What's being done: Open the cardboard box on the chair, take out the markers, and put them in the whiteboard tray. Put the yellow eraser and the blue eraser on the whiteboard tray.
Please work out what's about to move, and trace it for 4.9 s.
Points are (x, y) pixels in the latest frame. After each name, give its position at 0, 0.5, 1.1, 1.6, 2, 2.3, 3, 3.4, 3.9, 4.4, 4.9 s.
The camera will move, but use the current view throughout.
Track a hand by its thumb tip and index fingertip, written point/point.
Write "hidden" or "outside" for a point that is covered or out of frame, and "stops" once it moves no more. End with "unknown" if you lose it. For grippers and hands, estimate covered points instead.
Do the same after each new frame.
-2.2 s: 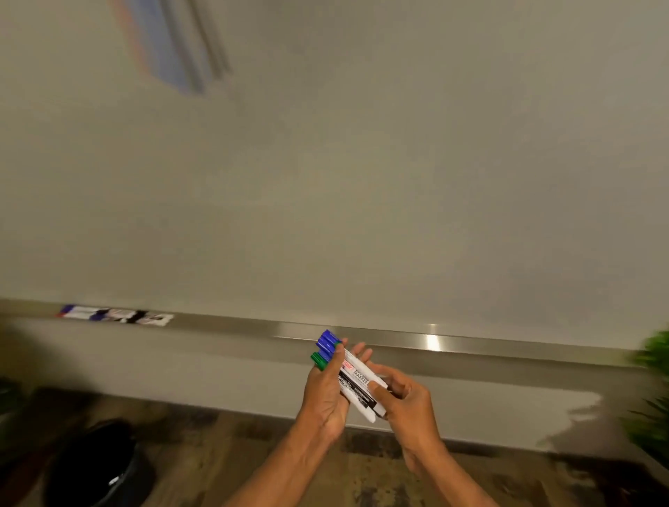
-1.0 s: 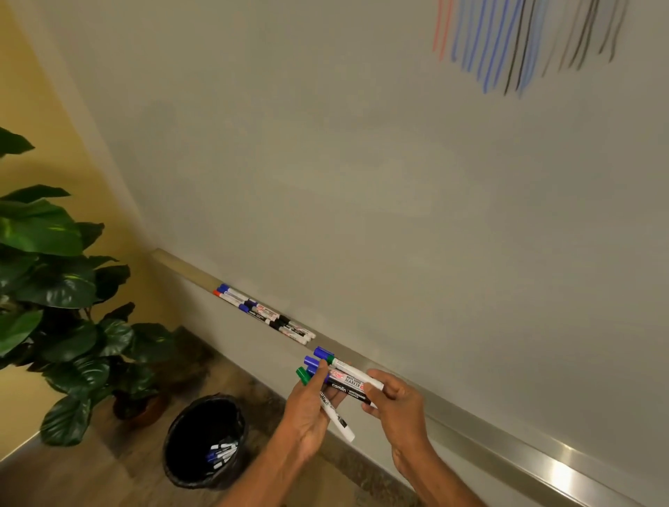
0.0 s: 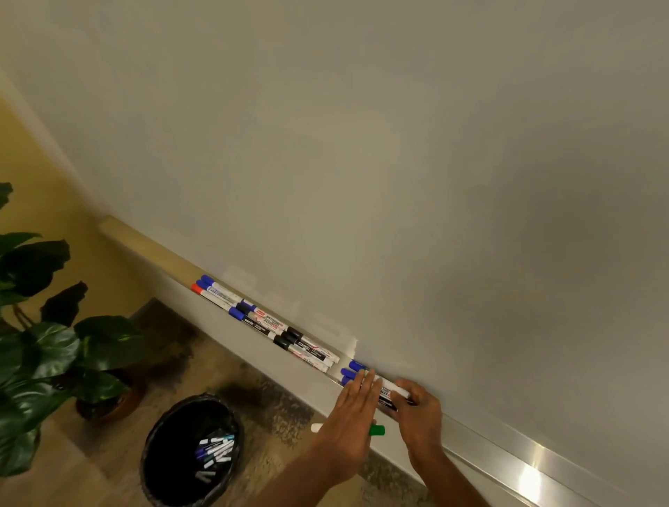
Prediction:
bunch of blue-capped markers: (374, 386) (367, 380) (364, 382) stops
green-capped marker: (348, 429) (345, 420) (342, 419) (377, 402) (406, 411) (429, 428) (420, 428) (427, 438) stops
left hand: (364, 421)/(376, 373) (363, 414)/(377, 370) (361, 412)/(370, 369) (387, 387)/(381, 360) (404, 381)/(396, 370) (406, 418)/(398, 380) (423, 452)/(413, 406) (469, 468)/(441, 406) outside/(542, 459) outside unknown
right hand: (393, 393)/(394, 382) (389, 385)/(387, 384) (397, 398)/(390, 393) (393, 415)/(386, 406) (417, 431)/(412, 416) (442, 449)/(439, 432) (438, 439)/(435, 432) (481, 464)/(486, 434) outside outside unknown

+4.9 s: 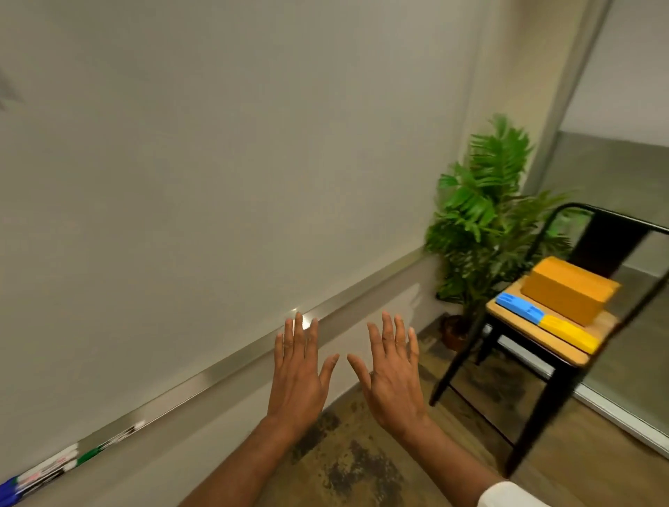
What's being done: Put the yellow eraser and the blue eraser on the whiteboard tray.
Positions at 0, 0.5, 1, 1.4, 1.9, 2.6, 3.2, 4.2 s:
yellow eraser: (570, 333) (570, 333) (570, 333) (570, 333) (570, 333) (568, 331) (562, 295) (373, 299)
left hand: (336, 355)/(313, 318) (511, 341)/(488, 305) (557, 309)/(543, 284) (558, 316)/(550, 304) (556, 334)/(555, 326) (550, 333)/(556, 331) (547, 300)/(551, 296) (367, 309)/(366, 296)
right hand: (352, 356)/(374, 322) (544, 348)/(562, 329) (588, 320)/(615, 316) (603, 318)/(626, 317) (585, 332)/(596, 325) (572, 349)/(580, 331) (574, 309)/(574, 289) (392, 313)/(383, 287)

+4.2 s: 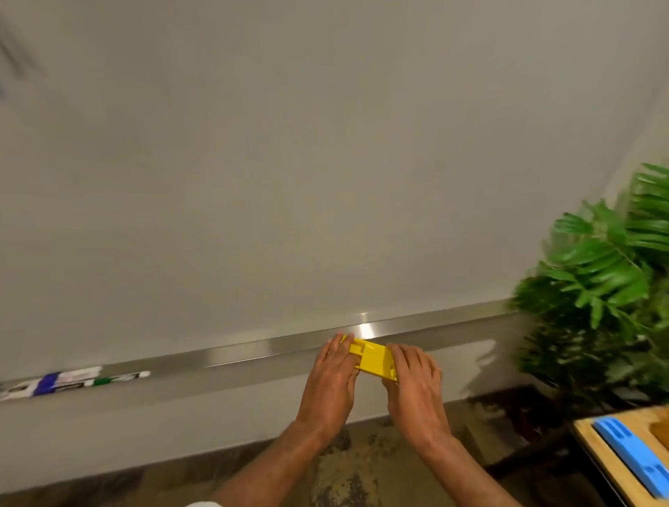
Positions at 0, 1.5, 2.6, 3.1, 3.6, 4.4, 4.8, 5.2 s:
yellow eraser: (372, 359) (210, 356) (206, 355) stops
left hand: (357, 370)/(363, 353) (192, 378)/(191, 356) (198, 358)/(195, 355) (246, 346)/(228, 324) (349, 342)/(330, 313) (568, 384)/(546, 349) (621, 422)/(603, 392) (622, 438)/(617, 415)
right hand: (388, 389)/(387, 351) (219, 373)/(213, 346) (216, 355)/(222, 342) (256, 341)/(271, 323) (362, 337)/(381, 317) (590, 404)/(613, 395) (648, 449)/outside (645, 461)/(661, 458)

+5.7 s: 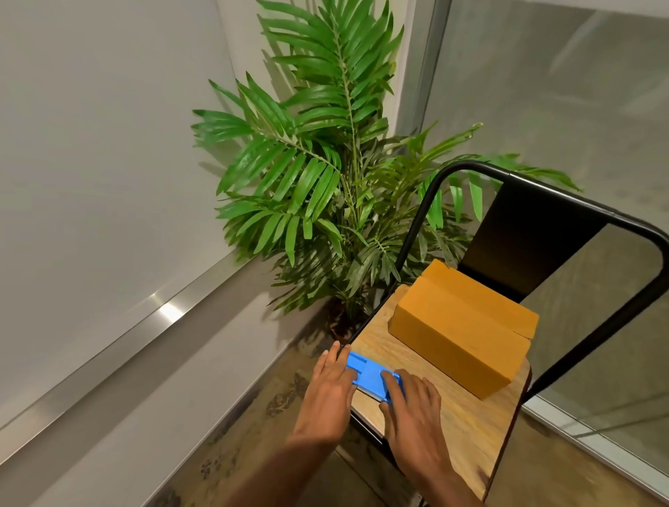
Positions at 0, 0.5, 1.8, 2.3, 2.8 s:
blue eraser: (372, 377) (301, 368) outside outside outside
left hand: (357, 375)/(360, 363) (283, 385)/(286, 359) outside outside outside
right hand: (381, 417)/(384, 382) (326, 408)/(316, 363) outside outside outside

